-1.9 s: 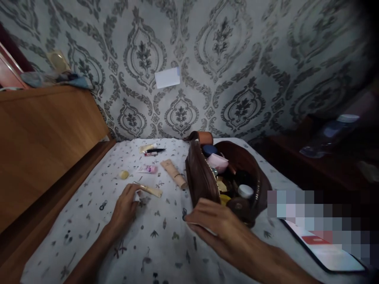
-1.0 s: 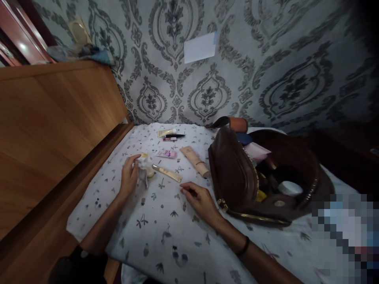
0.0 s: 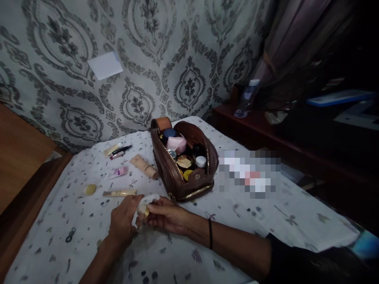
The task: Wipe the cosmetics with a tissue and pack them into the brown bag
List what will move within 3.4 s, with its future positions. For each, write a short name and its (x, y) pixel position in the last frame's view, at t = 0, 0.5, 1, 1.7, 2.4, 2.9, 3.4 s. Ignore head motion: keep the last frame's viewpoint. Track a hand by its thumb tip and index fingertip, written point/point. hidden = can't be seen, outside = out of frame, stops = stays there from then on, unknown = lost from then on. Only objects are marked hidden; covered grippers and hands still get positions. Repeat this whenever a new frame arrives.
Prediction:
white tissue: (144, 205) (139, 207) (143, 212) (141, 209) (136, 208) (125, 200) (176, 143)
left hand: (139, 210)/(144, 197) (138, 204)/(141, 199) (143, 214)/(145, 196) (137, 208)/(143, 195) (143, 209)/(144, 198) (131, 189)/(131, 200) (170, 137)/(178, 138)
right hand: (148, 207)/(142, 206) (146, 208)/(138, 204) (146, 204)/(141, 207) (145, 209)/(146, 202) stops

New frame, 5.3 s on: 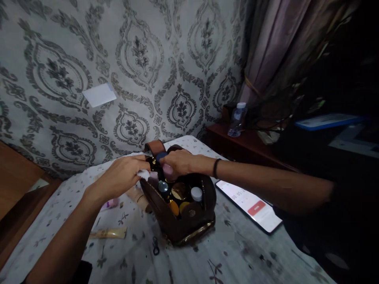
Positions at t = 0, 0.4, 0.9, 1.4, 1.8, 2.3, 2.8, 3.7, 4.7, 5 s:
white tissue: (143, 174) (144, 172) (146, 169) (145, 170) (153, 170) (148, 170) (149, 171) (145, 171) (138, 175) (138, 175)
small yellow-lidded jar: hidden hidden hidden hidden hidden hidden hidden hidden (162, 162) (154, 165)
wide pale pink tube: (167, 170) (159, 175) (159, 175) (159, 175) (159, 175) (161, 172) (159, 171) (161, 170) (162, 175) (162, 175)
left hand: (137, 170)/(151, 176) (140, 170)/(155, 173) (147, 168)/(158, 168) (148, 169)/(158, 167) (151, 167)/(164, 162) (142, 170)/(147, 177) (145, 170)/(154, 174) (141, 171)/(150, 177) (135, 175)/(148, 178) (136, 175)/(146, 178)
right hand: (172, 174)/(164, 168) (157, 171)/(147, 164) (157, 169)/(152, 163) (160, 163)/(156, 157) (159, 154)/(162, 156) (167, 176)/(165, 179) (163, 172)/(161, 174) (172, 179)/(161, 167) (157, 163)/(156, 165) (156, 169)/(156, 168)

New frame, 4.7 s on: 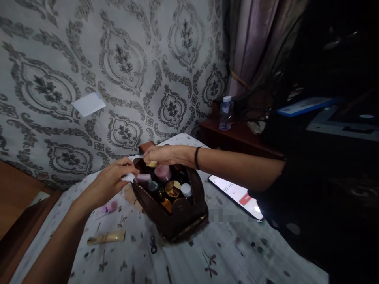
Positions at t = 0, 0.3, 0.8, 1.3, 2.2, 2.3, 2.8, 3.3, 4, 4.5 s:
white tissue: (129, 177) (128, 178) (134, 175) (132, 176) (127, 178) (128, 177) (136, 174) (130, 170) (80, 215) hidden
small yellow-lidded jar: (152, 163) (146, 167) (147, 168) (149, 169) (147, 165) (148, 166) (151, 166) (149, 167) (146, 170) (146, 170)
left hand: (125, 178)/(138, 180) (126, 178)/(136, 180) (129, 176)/(141, 177) (129, 176)/(141, 177) (128, 177)/(139, 176) (128, 177)/(139, 177) (137, 172)/(149, 171) (126, 175)/(129, 169) (88, 210)/(88, 204) (107, 212)/(108, 205)
right hand: (147, 164)/(146, 166) (148, 171)/(148, 170) (151, 174)/(149, 169) (153, 172)/(146, 168) (151, 169)/(146, 165) (153, 171)/(148, 168) (152, 169)/(147, 166) (155, 164)/(155, 166) (141, 180)/(140, 183) (118, 272)/(114, 275)

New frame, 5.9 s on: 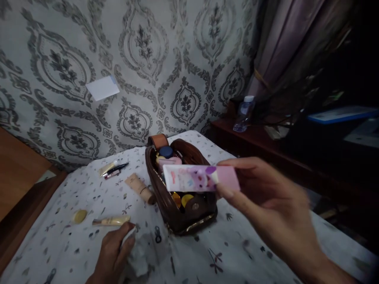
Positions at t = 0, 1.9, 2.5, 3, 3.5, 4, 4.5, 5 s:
white tissue: (136, 252) hidden (120, 245) (82, 217) (128, 249) (140, 254) (133, 252) (126, 256)
small yellow-lidded jar: (79, 216) (79, 216) (79, 216) hidden hidden hidden (146, 254) (142, 243)
pink printed tube with pink cap: (200, 178) hidden hidden (182, 202) stops
left hand: (129, 233)/(133, 230) (146, 240)/(153, 228) (117, 242)/(122, 233) (80, 216)/(81, 209) (126, 237)/(129, 225) (141, 246)/(143, 236) (129, 242)/(135, 242) (131, 238)/(134, 228)

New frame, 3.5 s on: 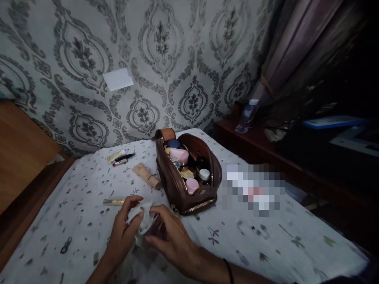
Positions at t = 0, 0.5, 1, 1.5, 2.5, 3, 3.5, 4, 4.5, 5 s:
white tissue: (144, 220) (152, 226) (146, 224) (139, 227) (146, 221) (147, 218) (148, 215) (145, 220) (178, 224) (199, 204)
small yellow-lidded jar: hidden hidden (153, 231) (149, 222) (151, 216) (153, 216) (152, 215) (152, 214) (207, 180) (196, 164)
left hand: (142, 210)/(143, 203) (154, 219)/(153, 214) (143, 216)/(147, 217) (144, 213)/(145, 207) (151, 224)/(151, 211) (149, 222)/(151, 206) (149, 224)/(153, 206) (152, 220)/(150, 225) (168, 218)/(186, 199) (189, 203)/(201, 178)
right hand: (150, 240)/(146, 215) (152, 233)/(151, 206) (147, 238)/(146, 208) (144, 234)/(140, 215) (152, 217)/(145, 206) (152, 217)/(147, 214) (153, 216)/(153, 220) (150, 225)/(152, 211) (208, 189)/(211, 171) (202, 165)/(199, 165)

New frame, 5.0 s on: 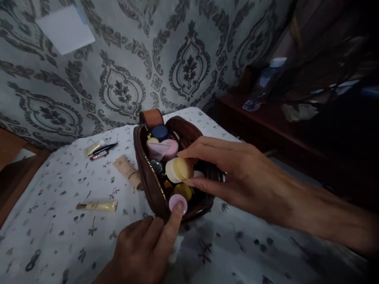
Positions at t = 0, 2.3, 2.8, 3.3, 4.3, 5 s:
right hand: (186, 176)/(182, 173) (157, 141)/(143, 144) (146, 136)/(157, 143) (154, 140)/(146, 139) (182, 170)/(181, 175) (172, 182)/(163, 174)

